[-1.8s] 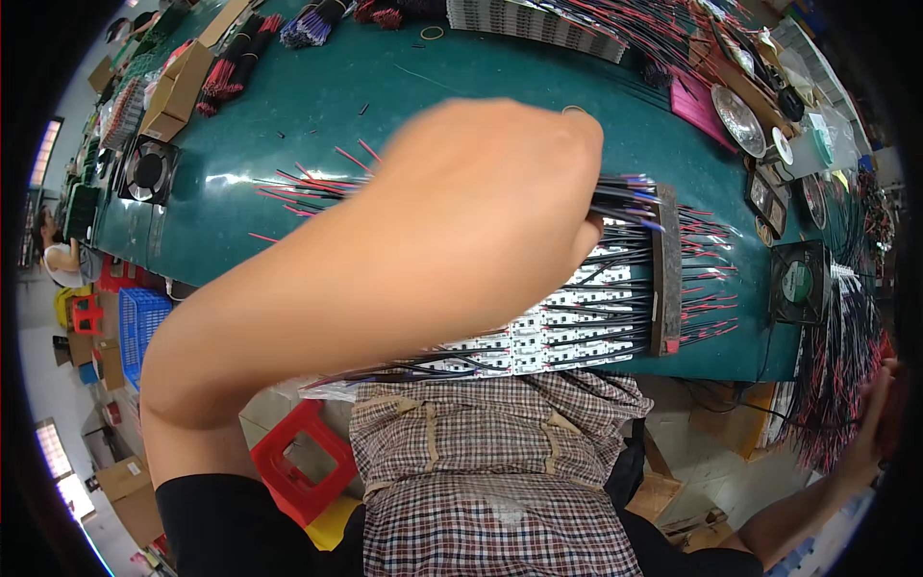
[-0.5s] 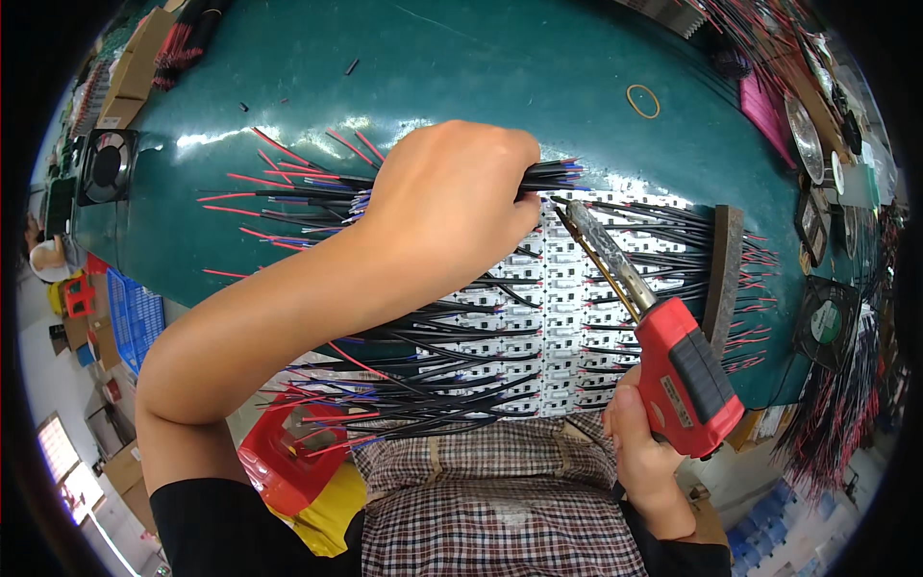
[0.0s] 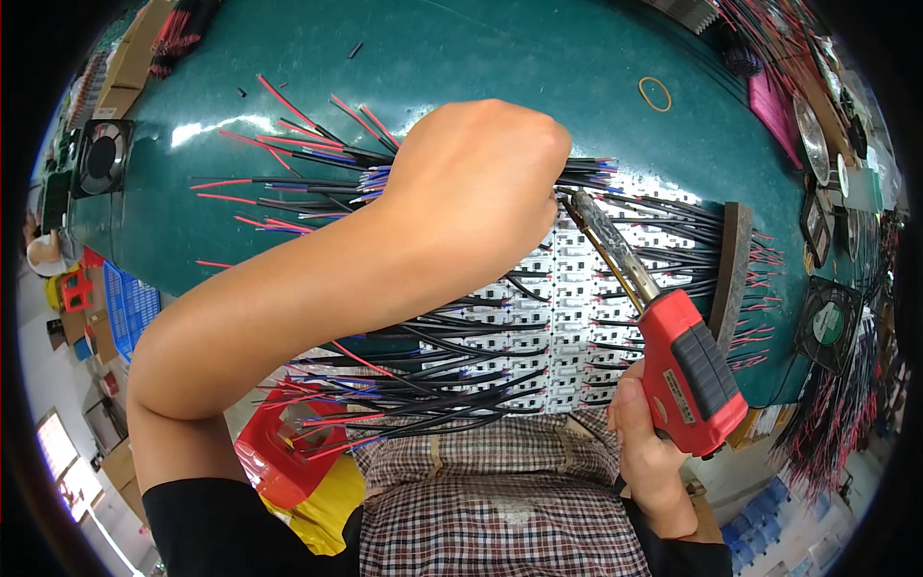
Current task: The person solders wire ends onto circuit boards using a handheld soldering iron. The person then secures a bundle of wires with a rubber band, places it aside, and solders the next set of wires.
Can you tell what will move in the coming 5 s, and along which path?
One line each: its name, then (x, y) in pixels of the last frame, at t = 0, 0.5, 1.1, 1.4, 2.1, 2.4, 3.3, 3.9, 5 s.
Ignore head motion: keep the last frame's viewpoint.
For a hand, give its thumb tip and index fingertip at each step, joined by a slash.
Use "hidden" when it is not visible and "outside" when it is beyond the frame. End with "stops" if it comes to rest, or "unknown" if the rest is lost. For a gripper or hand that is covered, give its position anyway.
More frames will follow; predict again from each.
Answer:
red soldering gun: (669, 323) (686, 332) (672, 329) (667, 334) (701, 347) (712, 354) (667, 351) (662, 347) (655, 363)
bundle of black wires with blue tips: (571, 172) (582, 174) (568, 164) (581, 184) (564, 162) (561, 122) (552, 201) (566, 202) (577, 205)
left hand: (535, 183)/(516, 168) (518, 183)/(518, 176) (530, 179)/(517, 161) (533, 191)/(522, 174) (547, 181)/(519, 162) (568, 134)/(547, 108) (521, 218)/(505, 199) (526, 219)/(510, 203) (533, 218)/(519, 199)
right hand: (619, 381)/(625, 376) (627, 390)/(634, 378) (622, 383)/(627, 381) (608, 394)/(615, 384) (641, 397)/(648, 387) (648, 401)/(652, 394) (601, 412)/(610, 407) (595, 411)/(609, 389) (594, 422)/(606, 409)

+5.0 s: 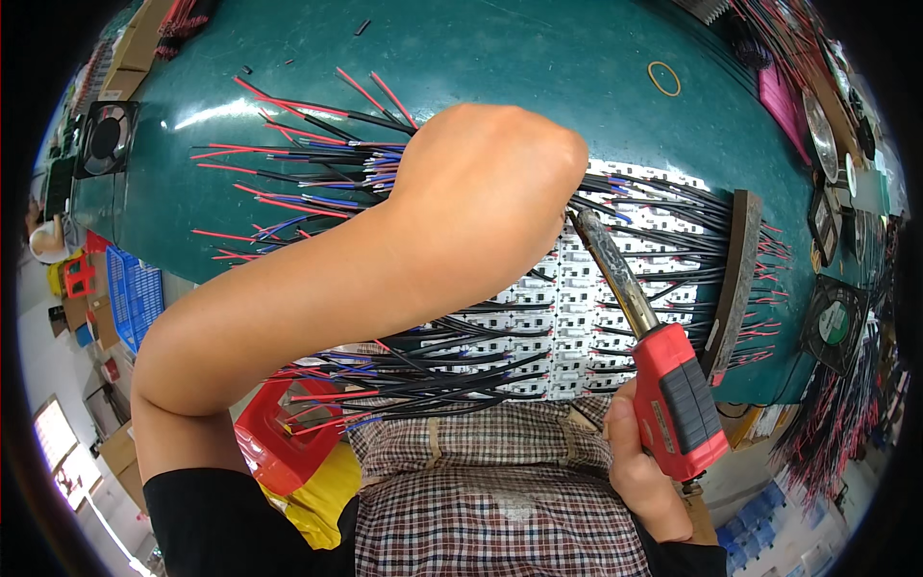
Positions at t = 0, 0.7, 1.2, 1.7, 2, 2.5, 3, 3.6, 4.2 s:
red soldering gun: (662, 352) (696, 356) (694, 360) (665, 341) (664, 344) (652, 346) (668, 354) (699, 368) (682, 377)
bundle of black wires with blue tips: (587, 185) (572, 146) (569, 142) (587, 187) (590, 187) (589, 186) (592, 185) (585, 179) (565, 203)
left hand: (541, 196)/(528, 177) (568, 169)/(541, 149) (557, 158)/(539, 132) (523, 198)/(526, 174) (527, 193)/(530, 172) (537, 199)/(526, 174) (537, 199)/(524, 178) (549, 193)/(533, 163) (546, 216)/(526, 198)
right hand: (599, 412)/(611, 398) (631, 406)/(650, 376) (628, 411)/(644, 378) (597, 399)/(611, 386) (595, 403)/(608, 391) (588, 400)/(604, 383) (597, 408)/(611, 393) (630, 415)/(643, 393) (607, 428)/(613, 406)

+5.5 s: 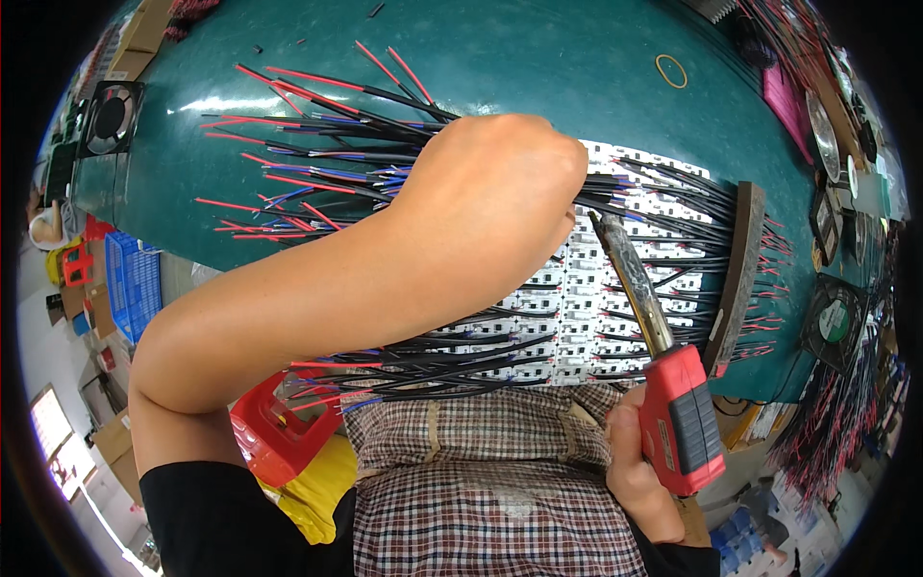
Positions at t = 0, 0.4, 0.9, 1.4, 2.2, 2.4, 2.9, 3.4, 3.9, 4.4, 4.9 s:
red soldering gun: (675, 372) (668, 368) (658, 364) (683, 377) (689, 393) (686, 395) (683, 395) (657, 384) (645, 379) (656, 388) (653, 382)
bundle of black wires with blue tips: (588, 188) (583, 181) (595, 193) (596, 194) (572, 192) (572, 194) (565, 199) (572, 208) (578, 210) stops
left hand: (547, 200)/(533, 188) (537, 197)/(532, 172) (545, 208)/(531, 185) (541, 203)/(526, 183) (550, 205)/(526, 192) (565, 218)/(551, 188) (559, 218)/(543, 191) (538, 226)/(536, 193) stops
right hand: (602, 417)/(615, 403) (596, 418)/(609, 408) (590, 415)/(607, 404) (608, 421)/(614, 407) (617, 431)/(619, 417) (610, 434)/(615, 413) (613, 435)/(623, 410) (592, 431)/(602, 418) (584, 418)/(604, 400) (588, 432)/(603, 415) (590, 429)/(603, 414)

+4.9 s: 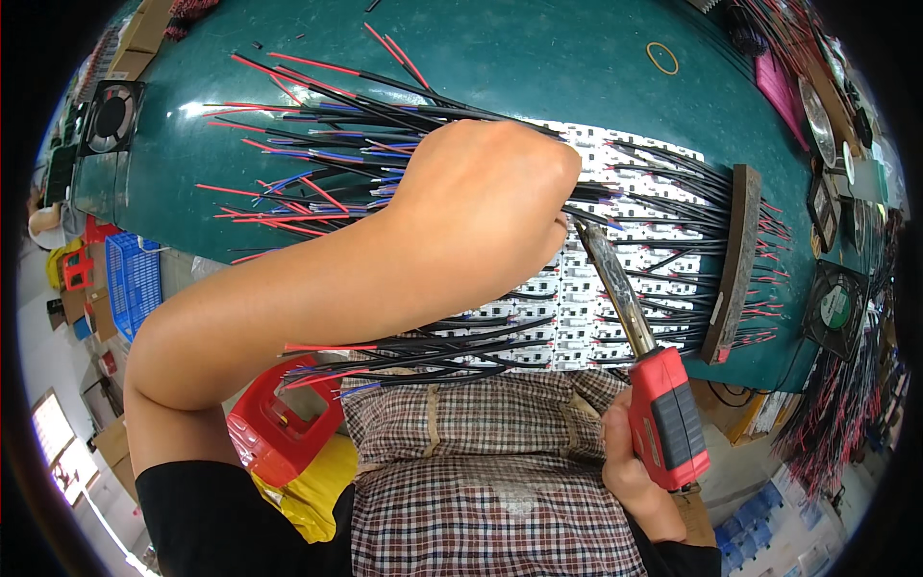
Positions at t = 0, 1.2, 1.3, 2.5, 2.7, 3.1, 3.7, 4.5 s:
red soldering gun: (656, 372) (671, 386) (671, 386) (651, 382) (647, 379) (642, 377) (652, 385) (645, 387)
bundle of black wires with blue tips: (581, 192) (587, 206) (588, 206) (572, 216) (575, 215) (579, 209) (576, 202) (585, 216)
left hand: (538, 213)/(529, 188) (536, 220)/(528, 210) (537, 220)/(528, 209) (543, 231)/(517, 217) (543, 229)/(519, 218) (536, 227)/(521, 218) (532, 217)/(518, 203) (526, 219)/(520, 209)

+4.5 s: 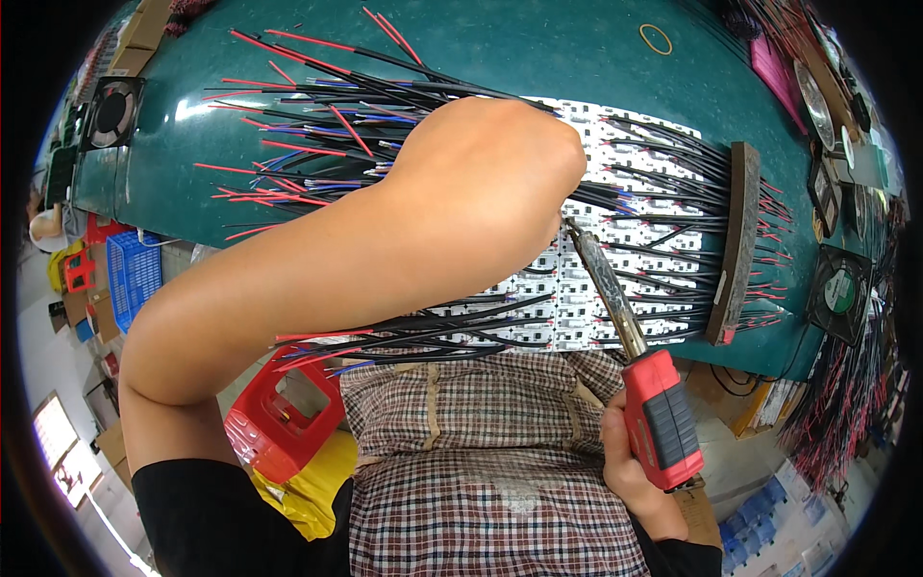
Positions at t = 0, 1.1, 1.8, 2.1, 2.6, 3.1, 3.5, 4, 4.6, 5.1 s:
red soldering gun: (650, 375) (648, 368) (671, 379) (688, 378) (685, 369) (662, 379) (650, 375) (638, 372) (649, 380) (641, 376)
bundle of black wires with blue tips: (583, 193) (598, 195) (595, 189) (589, 177) (333, 413) (540, 212) (556, 215) (568, 219) (571, 215) (575, 222)
left hand: (522, 197)/(516, 188) (538, 206)/(529, 194) (527, 201)/(528, 193) (547, 189)/(533, 180) (397, 349)/(370, 327) (537, 227)/(516, 212) (545, 232)/(523, 220) (545, 233)/(520, 227) (544, 230)/(519, 224) (545, 235)/(524, 230)
right hand: (589, 418)/(604, 402) (591, 406)/(612, 385) (603, 419)/(615, 402) (614, 415)/(622, 398) (615, 409)/(623, 393) (598, 419)/(610, 404) (588, 415)/(602, 400) (585, 406)/(601, 392) (589, 418)/(603, 404) (581, 416)/(596, 402)

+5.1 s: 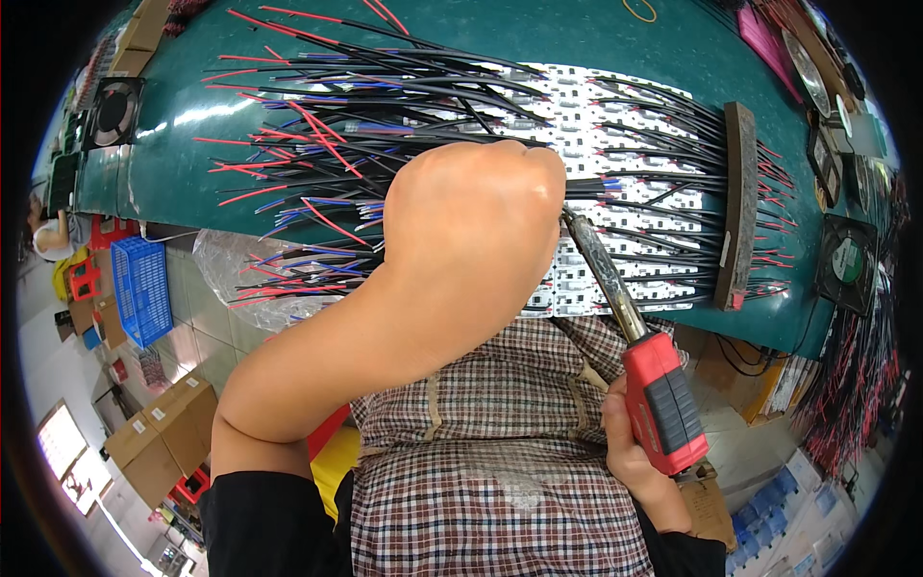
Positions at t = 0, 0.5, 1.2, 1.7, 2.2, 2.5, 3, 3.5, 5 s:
red soldering gun: (652, 358) (671, 368) (686, 382) (656, 374) (651, 369) (665, 376) (657, 371) (674, 381) (657, 375)
bundle of black wires with blue tips: (573, 189) (576, 191) (556, 213) (556, 221) (569, 221) (570, 219) (564, 207) (578, 228) (558, 229)
left hand: (542, 205)/(519, 199) (538, 206)/(523, 197) (543, 213)/(536, 195) (544, 231)/(519, 226) (541, 232)/(519, 228) (539, 229)/(521, 221) (538, 221)/(519, 210) (535, 233)/(529, 225) (544, 244)/(526, 235)
right hand: (590, 403)/(605, 388) (606, 410)/(617, 392) (615, 419)/(627, 401) (597, 421)/(610, 405) (594, 415)/(605, 398) (604, 419)/(614, 402) (597, 417)/(609, 400) (607, 424)/(615, 406) (601, 419)/(613, 401)

